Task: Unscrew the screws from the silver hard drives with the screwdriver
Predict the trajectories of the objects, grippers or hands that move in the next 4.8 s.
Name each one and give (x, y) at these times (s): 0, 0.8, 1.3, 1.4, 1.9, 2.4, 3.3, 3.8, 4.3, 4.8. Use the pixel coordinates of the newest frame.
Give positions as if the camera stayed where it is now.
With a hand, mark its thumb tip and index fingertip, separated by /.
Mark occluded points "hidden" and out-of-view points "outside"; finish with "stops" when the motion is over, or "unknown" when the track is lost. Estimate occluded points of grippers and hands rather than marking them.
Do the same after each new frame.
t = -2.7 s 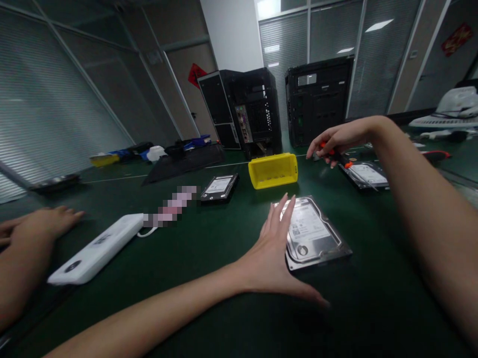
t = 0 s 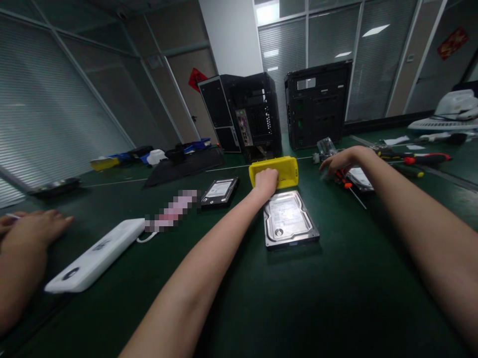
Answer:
orange and black screwdriver: (347, 184) (343, 186) (331, 188) (330, 186) (329, 187) (328, 188) (331, 188) (331, 187) (331, 188) (333, 178)
left hand: (281, 180)/(278, 175) (260, 194)/(260, 193) (256, 195)/(259, 194) (258, 196)/(259, 194) (267, 195)/(267, 193) (267, 195)/(269, 193) (261, 209)/(262, 208) (262, 213)/(264, 212) (255, 199)/(256, 200) (254, 209)/(257, 207)
right hand: (332, 177)/(320, 173) (325, 180)/(313, 179) (314, 176)/(298, 175) (312, 174)/(297, 172) (310, 175)/(295, 173) (309, 177)/(295, 174) (312, 176)/(298, 175) (311, 176)/(298, 173) (313, 177)/(300, 175) (316, 164)/(303, 158)

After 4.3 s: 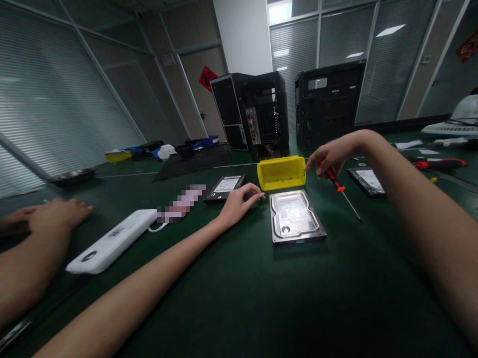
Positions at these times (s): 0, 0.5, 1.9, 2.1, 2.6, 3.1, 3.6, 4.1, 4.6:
orange and black screwdriver: (339, 187) (342, 178) (289, 186) (287, 187) (283, 188) (285, 189) stops
left hand: (263, 195)/(264, 196) (262, 204)/(265, 202) (264, 207)/(269, 218) (268, 209)/(278, 215) (270, 211)/(277, 209) (271, 215)/(274, 205) (273, 217)/(282, 211) (270, 216)/(275, 209) (268, 233)/(271, 232)
right hand: (322, 175)/(308, 173) (326, 163)/(312, 157) (281, 168)/(271, 168) (279, 172)/(267, 169) (273, 173)/(263, 170) (284, 181)/(267, 175) stops

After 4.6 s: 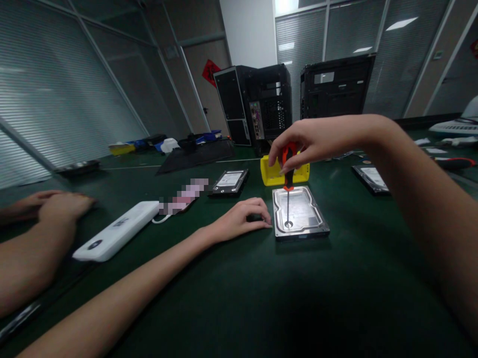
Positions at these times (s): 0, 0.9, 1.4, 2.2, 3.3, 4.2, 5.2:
left hand: (270, 226)/(273, 226) (273, 227)/(279, 218) (278, 239)/(283, 235) (277, 241)/(286, 222) (277, 241)/(287, 219) (275, 237)/(287, 215) (274, 243)/(284, 217)
right hand: (289, 174)/(273, 171) (289, 175)/(271, 168) (289, 175)/(272, 169) (290, 176)/(273, 168) (289, 175)/(272, 169) (289, 175)/(272, 169) (285, 172)/(263, 163)

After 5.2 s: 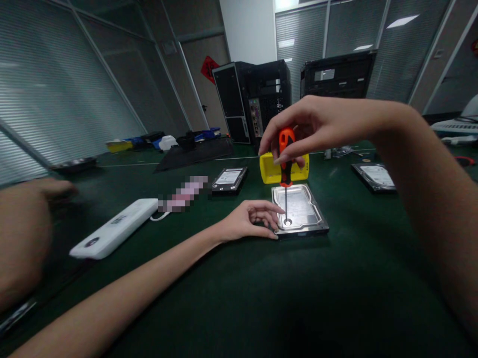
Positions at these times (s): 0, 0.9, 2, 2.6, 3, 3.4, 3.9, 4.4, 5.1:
orange and black screwdriver: (285, 180) (275, 190) (275, 190) (275, 190) (274, 190) (275, 190) (272, 191) stops
right hand: (288, 166)/(264, 157) (274, 180)/(254, 175) (274, 180)/(252, 175) (274, 177)/(253, 175) (274, 179)/(250, 173) (274, 179)/(251, 175) (272, 184)/(245, 174) (268, 182)/(243, 174) (262, 184)/(233, 168)

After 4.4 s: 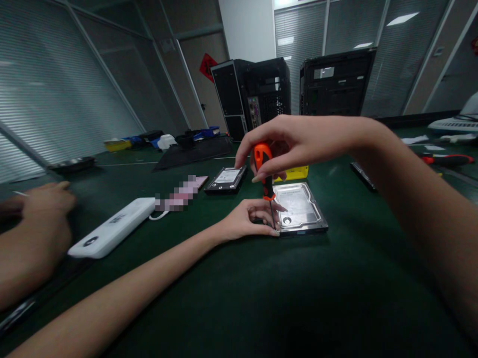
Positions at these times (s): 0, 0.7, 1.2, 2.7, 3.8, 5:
right hand: (265, 183)/(240, 175) (258, 184)/(230, 168) (259, 183)/(228, 168) (253, 187)/(246, 178) (251, 183)/(243, 176) (251, 183)/(244, 176)

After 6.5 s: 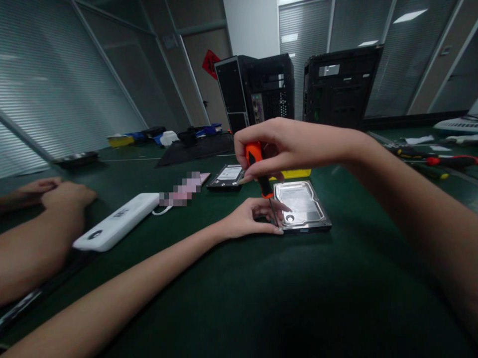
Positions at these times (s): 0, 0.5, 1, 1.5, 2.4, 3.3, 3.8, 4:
orange and black screwdriver: (266, 189) (297, 152) (350, 117) (356, 123) (343, 136) (340, 139) (331, 149) (334, 148)
left hand: (280, 234)/(290, 211) (277, 217)/(286, 202) (292, 167)/(297, 165) (299, 164)/(300, 164) (292, 167)/(291, 166) (278, 169)/(280, 169) (266, 201)/(271, 200) (249, 205)/(254, 210)
right hand: (252, 184)/(247, 172) (271, 128)/(258, 123) (335, 79)/(324, 85) (335, 95)/(324, 98) (326, 114)/(314, 115) (323, 120)/(311, 116) (313, 130)/(305, 129) (315, 129)/(305, 127)

